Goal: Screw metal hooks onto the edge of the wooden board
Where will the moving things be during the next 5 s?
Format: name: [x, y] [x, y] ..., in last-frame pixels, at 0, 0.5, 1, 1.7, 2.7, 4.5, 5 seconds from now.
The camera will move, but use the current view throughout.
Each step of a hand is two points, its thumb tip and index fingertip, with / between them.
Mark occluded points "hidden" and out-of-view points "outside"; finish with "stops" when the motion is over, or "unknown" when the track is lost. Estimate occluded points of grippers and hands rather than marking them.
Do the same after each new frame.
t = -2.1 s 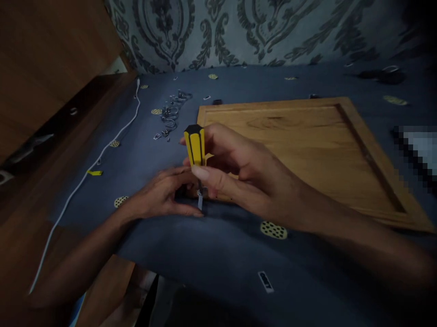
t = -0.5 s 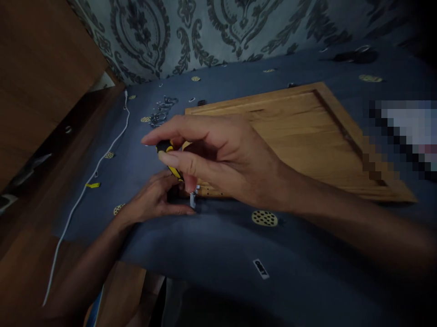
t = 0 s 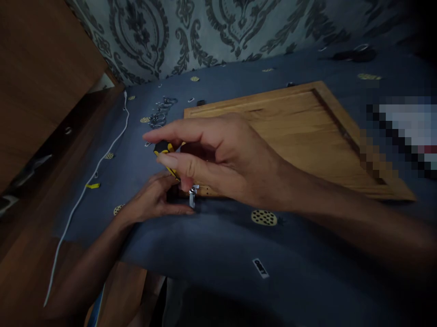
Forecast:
yellow and black screwdriver: [169, 164] [167, 162] [169, 164] [166, 163] [170, 168] hidden [166, 173]
right hand: [158, 154]/[141, 147] [151, 169]/[151, 160] [153, 180]/[163, 168] [156, 170]/[150, 162] [152, 178]/[157, 177] unknown

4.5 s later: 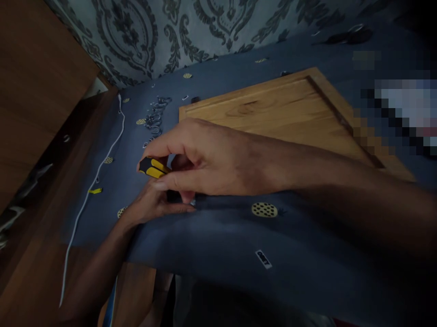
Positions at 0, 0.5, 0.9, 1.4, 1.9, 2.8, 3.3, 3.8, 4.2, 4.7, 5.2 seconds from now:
left hand: [199, 208]/[186, 196] [198, 207]/[186, 197] [196, 208]/[188, 194] [197, 208]/[185, 193] [198, 207]/[194, 176] [196, 209]/[189, 189] [197, 209]/[190, 186] [196, 209]/[190, 188] [198, 208]/[193, 178] [196, 209]/[188, 192] [196, 209]/[188, 185]

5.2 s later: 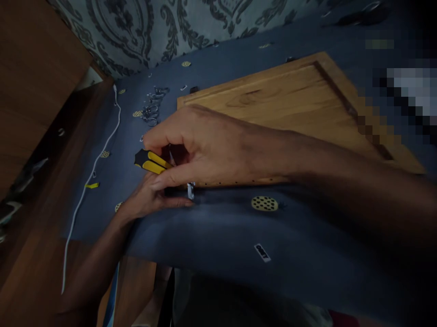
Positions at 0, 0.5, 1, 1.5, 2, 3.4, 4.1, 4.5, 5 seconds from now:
yellow and black screwdriver: [157, 165] [155, 169] [153, 168] [154, 163] [157, 165] [156, 146] [161, 147] [163, 156] [165, 155]
right hand: [151, 182]/[177, 175] [150, 181]/[175, 175] [144, 181]/[175, 163] [143, 179]/[169, 165] [150, 180]/[173, 176] [143, 155]/[181, 154] [150, 157]/[180, 156] [150, 168]/[180, 155] [154, 172]/[178, 170]

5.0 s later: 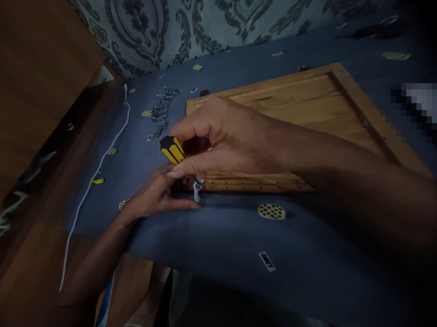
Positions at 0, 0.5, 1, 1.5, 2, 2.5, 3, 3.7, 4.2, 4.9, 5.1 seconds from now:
yellow and black screwdriver: [178, 155] [180, 152] [179, 155] [178, 156] [178, 146] [184, 138] [183, 147] [181, 152] [181, 152] [183, 130] [184, 134]
right hand: [166, 172]/[190, 171] [169, 168]/[179, 164] [164, 173]/[195, 165] [161, 174]/[196, 161] [154, 153]/[194, 152] [161, 147]/[194, 152] [165, 155]/[192, 157] [174, 165]/[195, 166] [172, 166]/[192, 165] [161, 139]/[182, 143] [167, 142]/[185, 146]

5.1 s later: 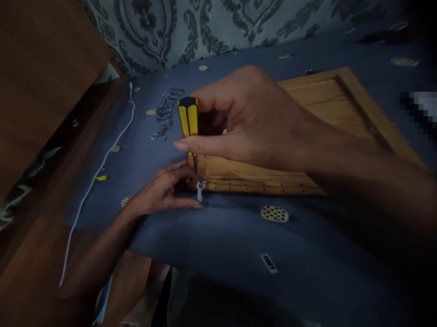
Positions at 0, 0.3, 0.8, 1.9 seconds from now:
yellow and black screwdriver: [191, 134] [191, 134] [195, 122] [250, 143]
right hand: [174, 141]/[192, 146] [173, 141]/[190, 145] [172, 135]/[189, 137] [254, 150]/[250, 143]

